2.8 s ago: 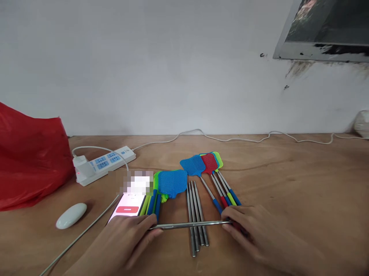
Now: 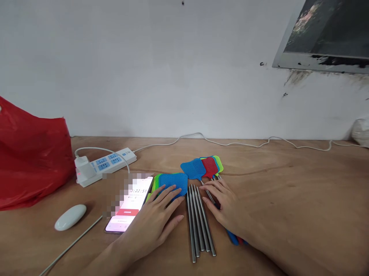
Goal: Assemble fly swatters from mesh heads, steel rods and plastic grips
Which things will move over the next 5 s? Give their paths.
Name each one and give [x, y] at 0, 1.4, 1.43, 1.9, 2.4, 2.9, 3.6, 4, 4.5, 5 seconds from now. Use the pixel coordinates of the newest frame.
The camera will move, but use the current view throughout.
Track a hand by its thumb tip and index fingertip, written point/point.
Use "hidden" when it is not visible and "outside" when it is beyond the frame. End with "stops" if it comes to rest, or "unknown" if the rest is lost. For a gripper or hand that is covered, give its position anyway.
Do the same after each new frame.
blue mesh swatter head: [194, 169] [186, 174] [186, 175] [183, 191] [183, 194] [181, 198] [185, 185] [172, 182] [172, 174] [172, 172]
telescopic steel rod: [206, 189] [219, 205] [220, 208] [228, 228] [225, 226] [231, 202] [230, 207] [231, 205] [232, 208] [228, 211]
blue plastic grip: [232, 237] [261, 245] [263, 247] [270, 258] [267, 258] [257, 250] [254, 252] [252, 250] [254, 254] [253, 255]
left hand: [182, 216]/[188, 200] [164, 192]/[168, 183] [163, 191]/[168, 182] [170, 194]/[170, 183] [172, 195]/[171, 186] [170, 188]/[164, 201] [175, 197]/[178, 196] [167, 193]/[169, 185] [170, 198]/[174, 183] [177, 204]/[176, 183]
right hand: [208, 196]/[200, 189] [211, 195]/[206, 197] [210, 198]/[207, 199] [206, 209]/[207, 220] [205, 210]/[217, 226] [215, 194]/[212, 203] [212, 201]/[200, 195] [213, 195]/[204, 194] [211, 201]/[206, 205] [207, 204]/[202, 208]

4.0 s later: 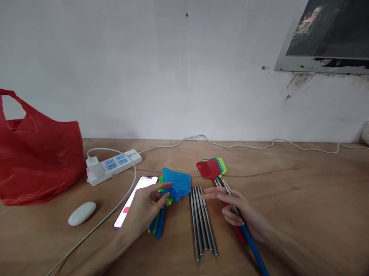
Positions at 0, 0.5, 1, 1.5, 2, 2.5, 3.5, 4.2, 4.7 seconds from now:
blue mesh swatter head: [176, 182] [176, 174] [176, 172] [174, 179] [175, 185] stops
telescopic steel rod: [234, 204] [234, 206] [231, 210] [230, 213] [230, 213] [232, 208] [232, 187] [224, 202] [223, 205]
blue plastic grip: [255, 250] [257, 253] [256, 255] [256, 255] [256, 255] [233, 249] [180, 214] [159, 207] [157, 215]
left hand: [172, 193]/[173, 185] [175, 197]/[178, 184] [182, 203]/[180, 183] [177, 202]/[177, 190] [175, 202]/[179, 193] [178, 207]/[182, 194] [180, 215]/[179, 219] [169, 190]/[164, 192] [166, 192]/[164, 191]
right hand: [216, 195]/[207, 194] [214, 200]/[209, 204] [210, 203]/[206, 208] [210, 204]/[205, 209] [210, 205]/[205, 212] [223, 183]/[221, 204] [235, 177]/[233, 185] [226, 183]/[225, 193] [223, 184]/[222, 195]

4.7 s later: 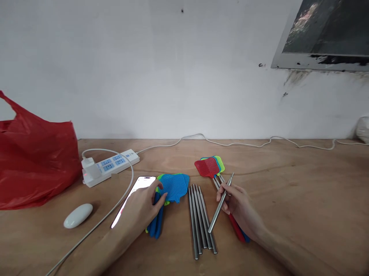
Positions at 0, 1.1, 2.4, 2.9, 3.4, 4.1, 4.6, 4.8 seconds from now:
telescopic steel rod: [221, 203] [217, 213] [195, 214] [200, 214] [207, 225] [201, 222] [200, 230] [199, 237]
blue plastic grip: [155, 215] [158, 208] [160, 203] stops
left hand: [164, 191]/[162, 191] [171, 197]/[168, 203] [182, 215]/[172, 225] [178, 219]/[172, 228] [189, 226]/[179, 239] [170, 223]/[161, 233] [173, 234]/[168, 247] [189, 240]/[182, 253]
right hand: [221, 182]/[220, 192] [217, 186]/[214, 199] [208, 212]/[222, 224] [225, 213]/[231, 226] [228, 224]/[239, 242] [245, 226]/[248, 236] [236, 229]/[240, 244] [213, 239]/[218, 255]

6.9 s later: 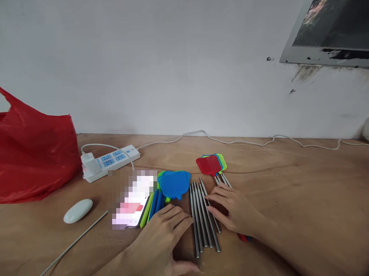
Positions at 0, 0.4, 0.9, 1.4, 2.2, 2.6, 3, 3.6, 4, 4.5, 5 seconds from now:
telescopic steel rod: [209, 217] [207, 218] [207, 215] [207, 210] [206, 210] [210, 212] stops
telescopic steel rod: [210, 207] [212, 216] [211, 213] [211, 208] [210, 208] [214, 210] stops
red mesh swatter head: [209, 164] [209, 164] [209, 164] [209, 164] [209, 164] [209, 164] [204, 166] [201, 160] [191, 180] [186, 189] [186, 189]
telescopic steel rod: [217, 180] [217, 180] [217, 180] [217, 180] [217, 180] [217, 180] [218, 190] [224, 192] [235, 216] [229, 220] [233, 220]
red plastic grip: [242, 237] [242, 237] [242, 237] [242, 237] [242, 237] [242, 237] [239, 232] [263, 242] [284, 256] [282, 261] [291, 265]
left hand: [203, 275]/[199, 224] [197, 257]/[199, 220] [197, 249]/[199, 218] [196, 248]/[200, 218] [197, 244]/[198, 217] [195, 236]/[198, 217] [191, 228]/[196, 227] [181, 210]/[186, 211] [171, 193]/[170, 178] [175, 190]/[172, 199] [176, 190]/[173, 197]
right hand: [209, 208]/[206, 204] [214, 259]/[204, 218] [210, 254]/[204, 223] [210, 244]/[203, 222] [208, 242]/[203, 223] [221, 193]/[218, 189] [221, 198]/[216, 191] [220, 187]/[212, 184] [217, 197]/[219, 217] [208, 209]/[214, 225] [209, 209]/[223, 226]

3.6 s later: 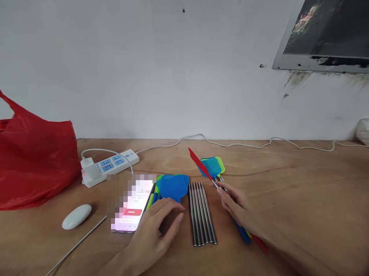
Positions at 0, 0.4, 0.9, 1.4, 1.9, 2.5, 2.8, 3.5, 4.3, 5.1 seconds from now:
red mesh swatter head: [199, 163] [189, 183] [185, 192] [185, 192] [176, 186] [185, 200] [186, 187] [167, 184] [176, 189] [174, 188]
telescopic steel rod: [221, 194] [231, 216] [227, 219] [233, 217] [233, 221] [232, 199] [234, 195] [237, 196] [231, 200] [219, 204]
red plastic grip: [258, 242] [276, 253] [276, 258] [282, 262] [283, 265] [264, 253] [261, 249] [257, 247] [255, 248] [190, 222]
left hand: [180, 213]/[185, 214] [170, 196]/[169, 181] [174, 193]/[170, 203] [174, 193]/[172, 200] [163, 189]/[161, 194] [172, 192]/[168, 199] [169, 194]/[173, 188] [165, 185]/[162, 189] [168, 197]/[173, 189] [181, 223]/[178, 225]
right hand: [218, 189]/[211, 187] [215, 200]/[217, 219] [207, 211]/[212, 228] [207, 211]/[221, 228] [206, 215]/[223, 229] [214, 199]/[204, 205] [217, 192]/[204, 193] [218, 188]/[211, 189] [215, 193]/[209, 197] [213, 199]/[208, 209]

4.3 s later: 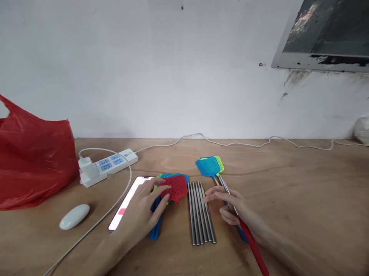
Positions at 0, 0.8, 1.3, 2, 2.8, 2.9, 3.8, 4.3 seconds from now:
telescopic steel rod: [229, 199] [216, 203] [218, 199] [233, 203] [230, 208] [230, 208] [248, 228] [200, 212]
red plastic grip: [254, 247] [188, 222] [186, 219] [171, 217] [169, 209] [169, 208] [168, 211] [168, 213]
left hand: [167, 196]/[172, 188] [179, 222]/[177, 225] [180, 222]/[170, 238] [171, 223]/[160, 238] [166, 214]/[161, 230] [167, 213]/[161, 231] [173, 211]/[161, 232] [173, 215]/[171, 217]
right hand: [214, 192]/[208, 196] [211, 198]/[207, 208] [225, 190]/[217, 197] [233, 180]/[232, 195] [227, 182]/[228, 199] [226, 182]/[228, 199] [218, 186]/[228, 211] [217, 196]/[211, 201]

